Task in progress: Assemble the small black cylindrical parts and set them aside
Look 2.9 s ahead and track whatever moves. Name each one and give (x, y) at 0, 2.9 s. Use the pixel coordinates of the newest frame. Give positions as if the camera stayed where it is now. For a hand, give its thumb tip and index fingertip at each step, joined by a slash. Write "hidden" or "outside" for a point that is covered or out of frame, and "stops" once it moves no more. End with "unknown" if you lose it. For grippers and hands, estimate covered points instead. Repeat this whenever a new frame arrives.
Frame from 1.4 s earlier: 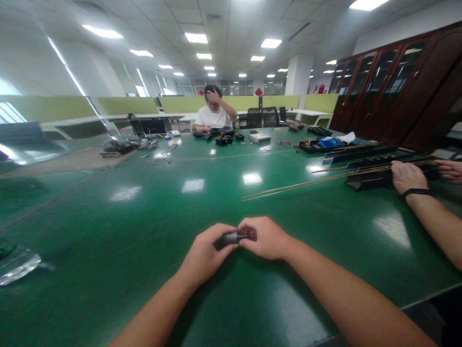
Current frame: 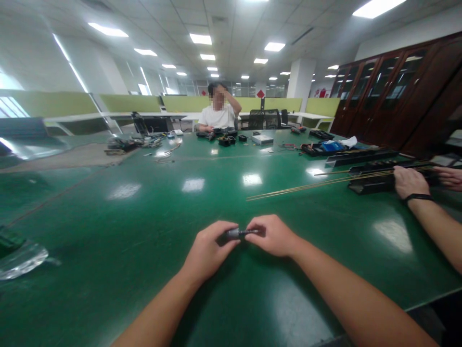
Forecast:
left hand: (237, 241)/(238, 229) (193, 255)/(195, 236)

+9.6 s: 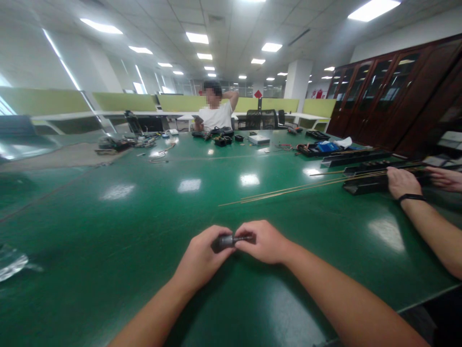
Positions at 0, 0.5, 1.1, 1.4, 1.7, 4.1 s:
left hand: (232, 247)/(232, 238) (232, 247)/(230, 236) (229, 246)/(229, 236) (227, 246)/(227, 235) (227, 244)/(226, 234) (187, 251)/(194, 237)
right hand: (237, 245)/(235, 242) (239, 244)/(237, 241) (241, 244)/(239, 240) (241, 244)/(240, 239) (242, 242)/(241, 239) (225, 247)/(229, 241)

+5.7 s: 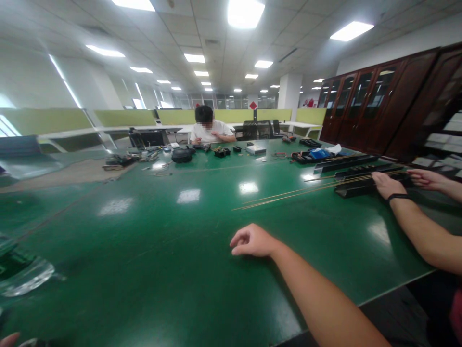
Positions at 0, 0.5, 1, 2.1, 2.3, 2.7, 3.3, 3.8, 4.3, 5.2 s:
black cylindrical part with silver collar: hidden hidden hidden (218, 238) (219, 237) (217, 237) (207, 238) (209, 237) (217, 235) (220, 237)
right hand: (231, 256)/(230, 248) (231, 257)/(231, 249) (224, 253)/(237, 254) (218, 251)/(228, 248) (219, 251)/(228, 247) (220, 252)/(228, 247) (220, 255)/(226, 254) (221, 254)/(226, 253) (228, 244)/(225, 230) (227, 241)/(224, 237)

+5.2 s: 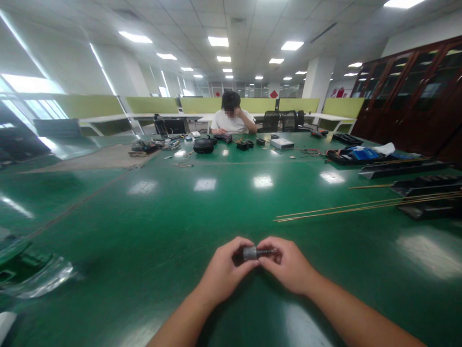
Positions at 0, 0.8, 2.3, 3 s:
left hand: (257, 262)/(255, 251) (255, 261)/(255, 248) (253, 257)/(251, 244) (251, 253)/(248, 242)
right hand: (262, 260)/(257, 254) (262, 259)/(259, 254) (263, 254)/(263, 250) (265, 250)/(265, 248)

